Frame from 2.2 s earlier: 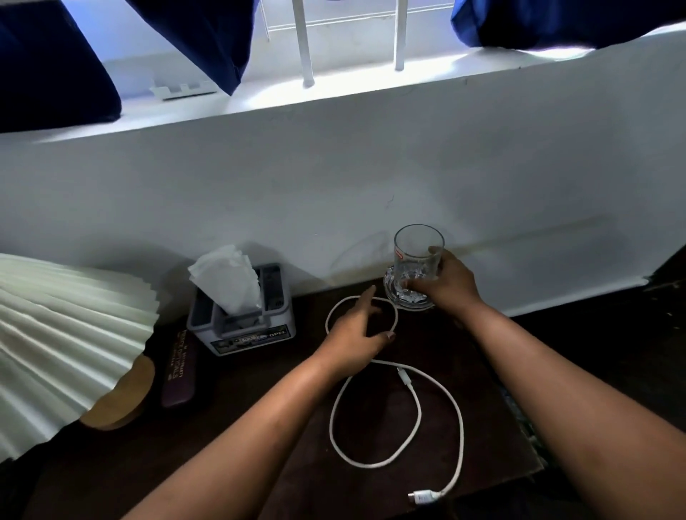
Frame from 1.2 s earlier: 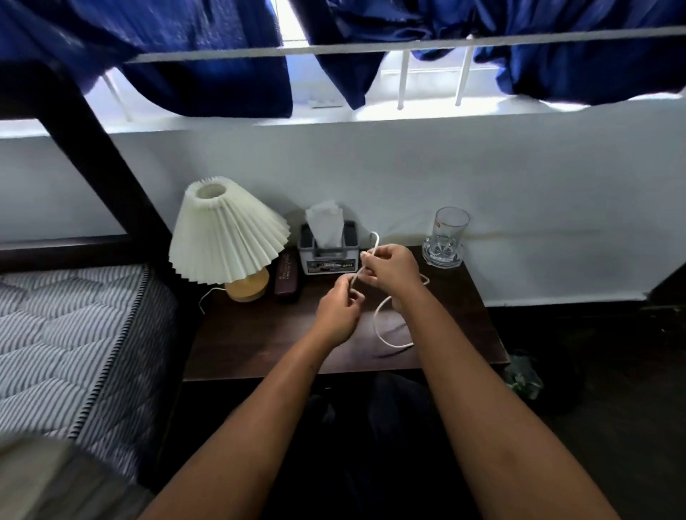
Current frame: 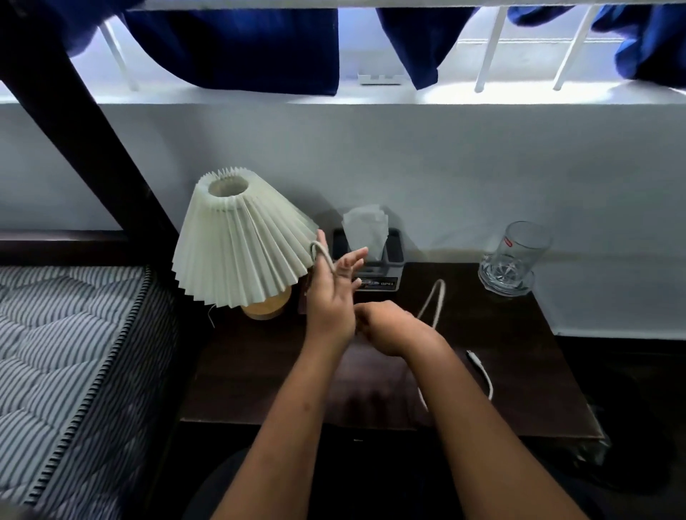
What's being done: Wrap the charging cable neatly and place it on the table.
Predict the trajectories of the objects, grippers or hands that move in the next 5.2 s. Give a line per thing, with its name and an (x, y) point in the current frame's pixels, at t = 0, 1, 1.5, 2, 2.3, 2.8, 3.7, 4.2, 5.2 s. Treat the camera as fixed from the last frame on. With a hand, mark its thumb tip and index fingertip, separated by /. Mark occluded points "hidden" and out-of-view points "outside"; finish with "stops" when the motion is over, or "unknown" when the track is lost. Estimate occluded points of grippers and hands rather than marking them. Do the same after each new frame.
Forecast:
white charging cable: (370, 300) (359, 289) (322, 289) (372, 295) (387, 324) (332, 270) (371, 299) (376, 296) (355, 281)
left hand: (341, 256)/(319, 229) (337, 249)/(374, 234) (289, 241)/(280, 217) (367, 281)/(373, 267) (399, 300)/(432, 332) (309, 237)/(315, 210) (372, 282)/(389, 312) (358, 252)/(361, 288) (322, 249)/(333, 273)
right hand: (365, 324)/(350, 331) (377, 291)/(375, 296) (344, 329)/(338, 333) (387, 285)/(374, 277) (413, 266)/(402, 259) (369, 304)/(364, 287) (383, 268)/(373, 260) (370, 265)/(362, 242) (353, 272)/(355, 249)

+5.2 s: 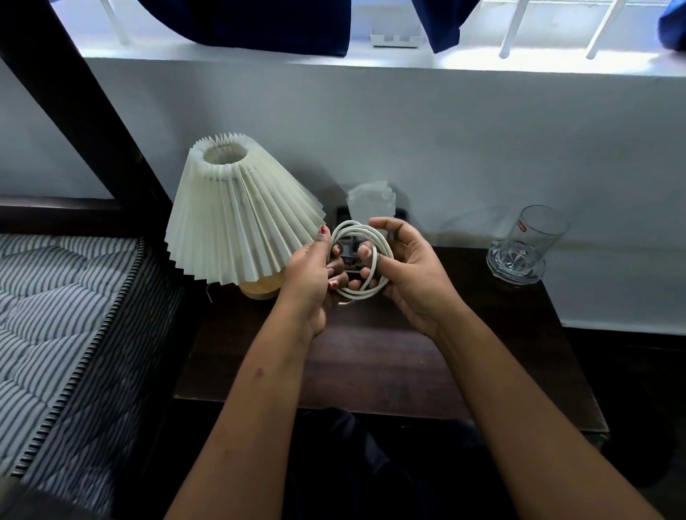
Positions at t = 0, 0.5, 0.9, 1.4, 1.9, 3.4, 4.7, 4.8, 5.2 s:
white charging cable: (360, 261) (355, 269) (348, 270) (362, 257) (372, 249) (361, 255) (362, 239) stops
left hand: (326, 225)/(338, 251) (320, 231)/(334, 256) (310, 231)/(325, 256) (334, 225)/(367, 232) (350, 227)/(377, 230) (328, 231)/(352, 243) (339, 250)/(358, 251) stops
right hand: (359, 251)/(362, 226) (357, 251)/(340, 224) (415, 223)/(370, 255) (394, 241)/(396, 262) (372, 262)/(358, 256) (369, 263)/(379, 235) (366, 256)/(366, 253) (366, 259)/(370, 246) (370, 251)/(360, 257)

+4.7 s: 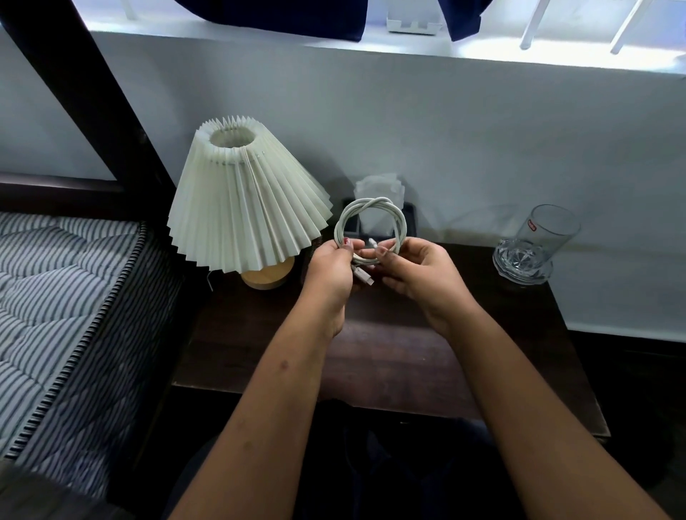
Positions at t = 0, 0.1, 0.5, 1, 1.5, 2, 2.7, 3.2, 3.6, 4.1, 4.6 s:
white charging cable: (370, 232) (373, 235) (373, 232) (379, 233) (370, 236) (358, 235) (371, 239) (434, 254) (441, 247) (429, 245) (413, 238)
left hand: (346, 242)/(365, 244) (350, 242)/(370, 241) (347, 240)/(367, 240) (359, 244)/(366, 243) (372, 260)/(366, 231) (363, 252)/(336, 228) (372, 255)/(351, 232) (436, 275)/(418, 245) (444, 271)/(432, 245) (436, 266)/(414, 233) (410, 262)/(382, 223)
right hand: (374, 249)/(374, 246) (373, 252)/(378, 239) (378, 244)/(368, 249) (387, 237)/(381, 250) (379, 248)/(388, 228) (379, 255)/(379, 241) (389, 261)/(388, 245) (458, 268)/(462, 252) (466, 255)/(464, 255) (450, 239)/(446, 237) (432, 239)/(446, 225)

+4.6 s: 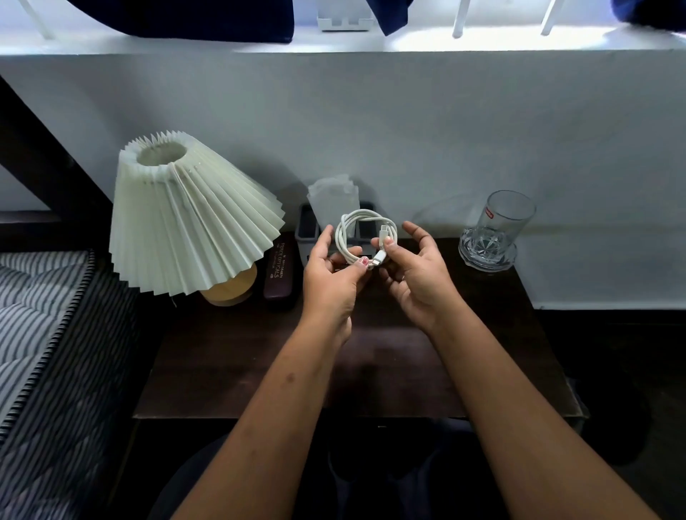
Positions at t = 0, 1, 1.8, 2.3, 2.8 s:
white charging cable: (366, 238) (375, 238) (417, 260) (417, 253) (418, 246)
left hand: (365, 263)/(334, 226) (371, 263)/(353, 231) (412, 273)/(405, 258) (409, 285)/(396, 257) (359, 277)/(358, 265)
right hand: (383, 238)/(398, 221) (398, 241)/(383, 240) (434, 272)/(438, 258) (411, 273)/(441, 245) (387, 262)/(403, 230)

